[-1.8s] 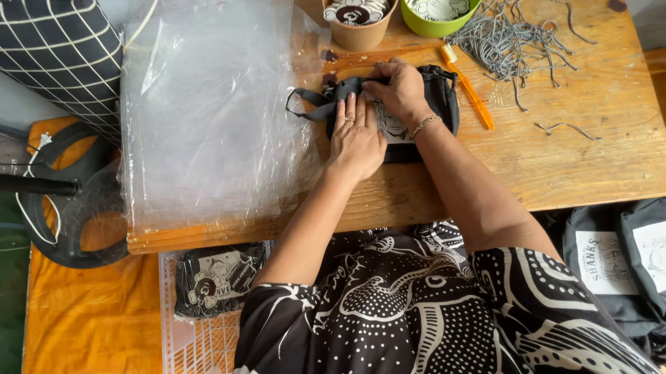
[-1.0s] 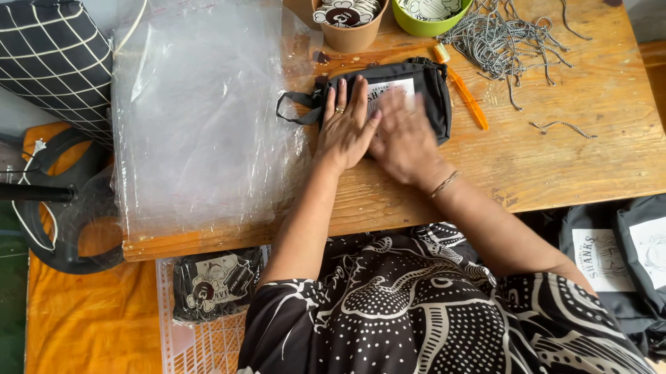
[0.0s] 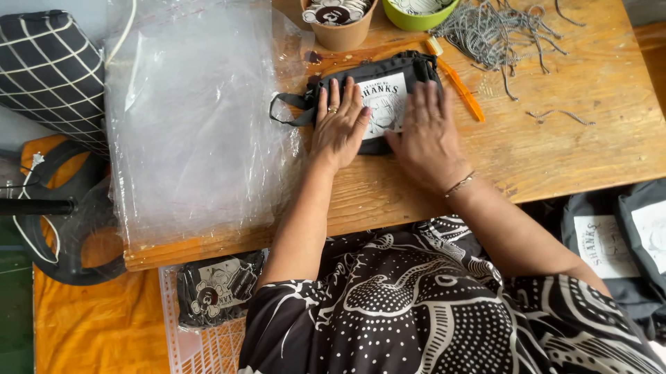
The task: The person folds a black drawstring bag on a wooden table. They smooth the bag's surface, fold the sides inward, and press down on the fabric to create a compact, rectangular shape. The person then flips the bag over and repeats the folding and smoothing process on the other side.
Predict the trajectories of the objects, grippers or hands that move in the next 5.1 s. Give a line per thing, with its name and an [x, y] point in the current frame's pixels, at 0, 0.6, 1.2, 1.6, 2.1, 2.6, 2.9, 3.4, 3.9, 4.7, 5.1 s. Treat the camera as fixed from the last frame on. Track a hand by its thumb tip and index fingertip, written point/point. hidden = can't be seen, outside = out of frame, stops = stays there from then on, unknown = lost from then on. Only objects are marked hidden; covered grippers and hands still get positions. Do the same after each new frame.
left hand: [371, 110]/[358, 86] [386, 109]/[358, 84] [385, 111]/[365, 89] [393, 133]/[377, 96] [386, 130]/[370, 93] [382, 132]/[351, 94] [414, 103]/[383, 85] [372, 101]/[334, 80] [389, 99]/[355, 79] [375, 96]/[336, 77] [392, 97]/[362, 76]
right hand: [380, 132]/[408, 96] [344, 169]/[355, 151] [392, 140]/[396, 108] [343, 128]/[350, 94] [356, 127]/[371, 91] [378, 116]/[385, 79] [384, 123]/[385, 83] stops

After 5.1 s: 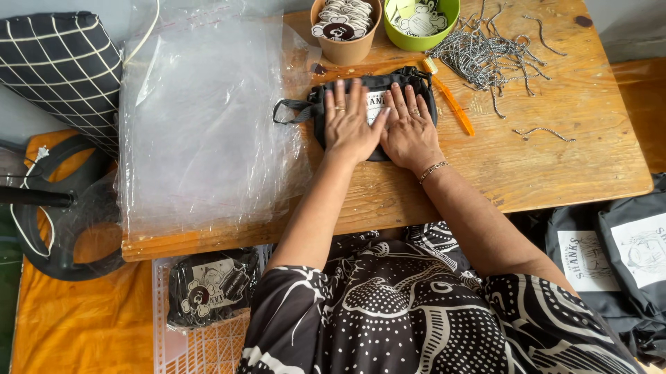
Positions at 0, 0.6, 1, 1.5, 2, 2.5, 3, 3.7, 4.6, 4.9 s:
black fabric bag with white label and loop strap: [375, 114] [374, 115] [374, 115] [373, 115] [374, 116] [373, 116] [375, 115] [376, 115] [380, 113] [387, 101]
left hand: [389, 106]/[362, 88] [381, 121]/[341, 101] [405, 118]/[379, 100] [410, 119]/[387, 98] [390, 122]/[360, 101] [353, 132]/[334, 104] [354, 130]/[344, 101] [357, 128]/[340, 100] [430, 170]/[403, 107] [391, 145]/[393, 114]
right hand: [379, 128]/[388, 94] [377, 128]/[388, 93] [382, 132]/[387, 97] [380, 135]/[385, 96] [376, 129]/[388, 95] [351, 131]/[365, 100] [381, 125]/[399, 94] [418, 121]/[455, 87] [425, 108]/[437, 104] [430, 100]/[423, 99]

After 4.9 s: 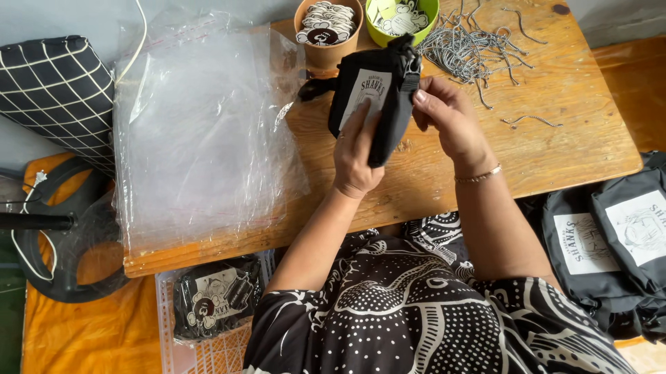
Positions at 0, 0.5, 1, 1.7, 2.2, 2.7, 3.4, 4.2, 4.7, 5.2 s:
black fabric bag with white label and loop strap: [375, 101] [349, 96] [365, 127] [362, 137] [365, 138] [364, 137] [363, 138] [365, 145] stops
left hand: [382, 143]/[381, 113] [312, 118]/[305, 108] [367, 136]/[352, 118] [399, 154]/[374, 114] [399, 152]/[382, 118] [393, 150]/[381, 116] [398, 150]/[377, 115] [396, 136]/[370, 111] [387, 115]/[374, 123] [387, 125]/[380, 130]
right hand: [416, 97]/[410, 96] [401, 104]/[403, 86] [408, 121]/[415, 98] [388, 92]/[379, 80] [390, 82]/[393, 72] [354, 125]/[370, 102] [424, 86]/[421, 97] [389, 91]/[379, 90] [392, 95]/[381, 100] [394, 106]/[393, 105]

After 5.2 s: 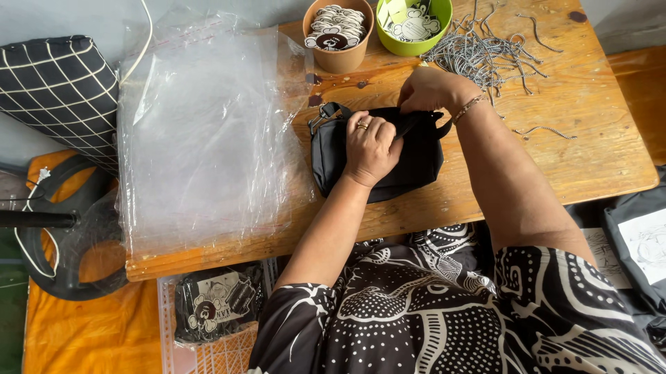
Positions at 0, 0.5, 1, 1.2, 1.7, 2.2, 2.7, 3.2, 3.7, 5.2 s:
black fabric bag with white label and loop strap: [376, 153] [376, 152] [374, 150] [373, 149] [372, 150] [372, 147] [372, 148] [365, 143] [369, 148] [376, 149]
left hand: [396, 132]/[388, 137] [401, 133]/[384, 138] [398, 132]/[383, 137] [396, 130]/[381, 138] [390, 127]/[377, 136] [387, 122]/[376, 97] [388, 124]/[376, 123] [379, 122]/[368, 101] [384, 129]/[373, 102] [391, 133]/[378, 129]
right hand: [404, 111]/[403, 110] [405, 95]/[387, 89] [401, 93]/[392, 88] [391, 93]/[389, 92] [398, 115]/[399, 86] [426, 84]/[404, 83] [439, 84]/[427, 81] [449, 60]/[443, 56] [393, 111]/[392, 98] [380, 97]/[396, 101]

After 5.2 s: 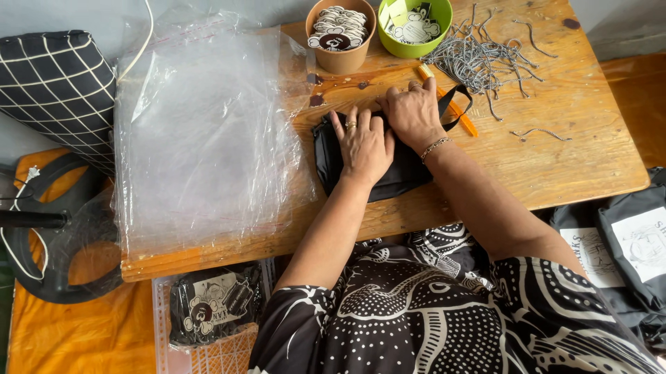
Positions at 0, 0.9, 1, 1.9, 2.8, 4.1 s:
black fabric bag with white label and loop strap: [376, 151] [380, 139] stops
left hand: [391, 135]/[378, 131] [391, 133]/[379, 109] [394, 130]/[376, 109] [378, 128]/[362, 105] [380, 132]/[365, 106] [390, 125]/[365, 107]
right hand: [380, 99]/[395, 104] [377, 127]/[395, 100] [376, 127]/[393, 99] [376, 131]/[388, 99] [355, 152]/[366, 119] [386, 137]/[389, 102]

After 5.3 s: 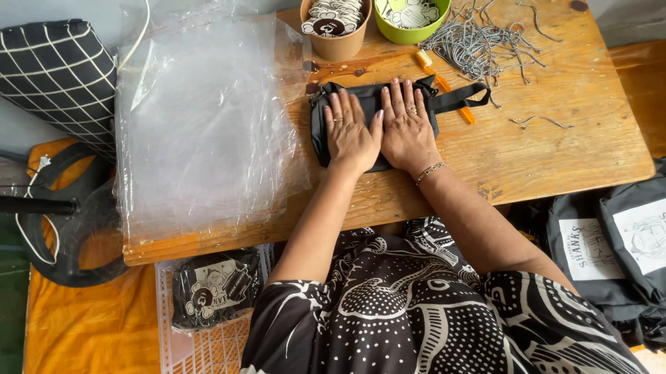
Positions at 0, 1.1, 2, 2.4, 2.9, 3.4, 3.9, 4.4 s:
left hand: [381, 112]/[353, 97] [376, 112]/[357, 97] [375, 113]/[354, 97] [404, 113]/[384, 96] [371, 114]/[337, 96] [374, 113]/[356, 97] [373, 122]/[357, 97] [373, 122]/[358, 95]
right hand: [379, 120]/[385, 89] [387, 124]/[402, 88] [374, 131]/[388, 93] [379, 138]/[387, 94] [375, 133]/[387, 92] [376, 131]/[388, 94] [371, 124]/[376, 96] [358, 130]/[366, 100]

